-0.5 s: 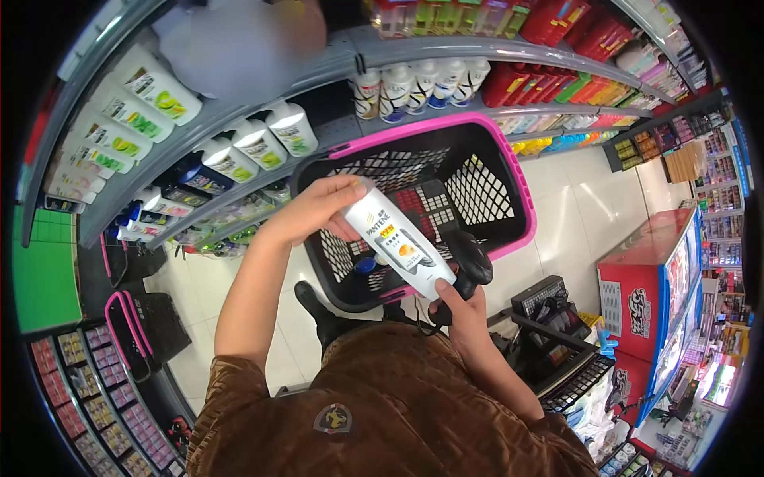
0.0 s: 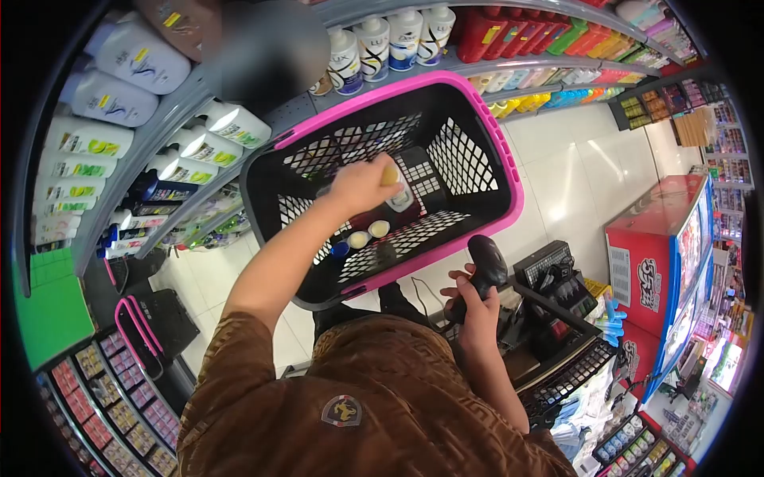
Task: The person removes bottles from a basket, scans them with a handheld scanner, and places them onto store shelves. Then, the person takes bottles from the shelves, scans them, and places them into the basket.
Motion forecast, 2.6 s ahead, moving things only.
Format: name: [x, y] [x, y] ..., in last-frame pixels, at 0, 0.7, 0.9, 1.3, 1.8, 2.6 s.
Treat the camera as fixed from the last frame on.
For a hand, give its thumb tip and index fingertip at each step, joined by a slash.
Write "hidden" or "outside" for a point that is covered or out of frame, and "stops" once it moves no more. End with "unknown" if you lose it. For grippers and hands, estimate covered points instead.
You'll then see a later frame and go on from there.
white Pantene bottle with gold cap: [398, 191] [408, 219] [405, 218] [403, 219] [397, 222] [397, 222]
black handheld barcode scanner: [485, 270] [490, 276] [486, 274] [486, 278] [396, 262] [157, 296]
left hand: [400, 189]/[384, 167] [406, 230]/[404, 216] [406, 228]/[402, 217] [408, 229]/[399, 212] [336, 227]/[340, 209] [70, 279]/[64, 275]
right hand: [463, 280]/[467, 267] [467, 290]/[471, 278] [463, 288]/[468, 277] [461, 294]/[467, 281] [375, 288]/[381, 269] [160, 314]/[161, 304]

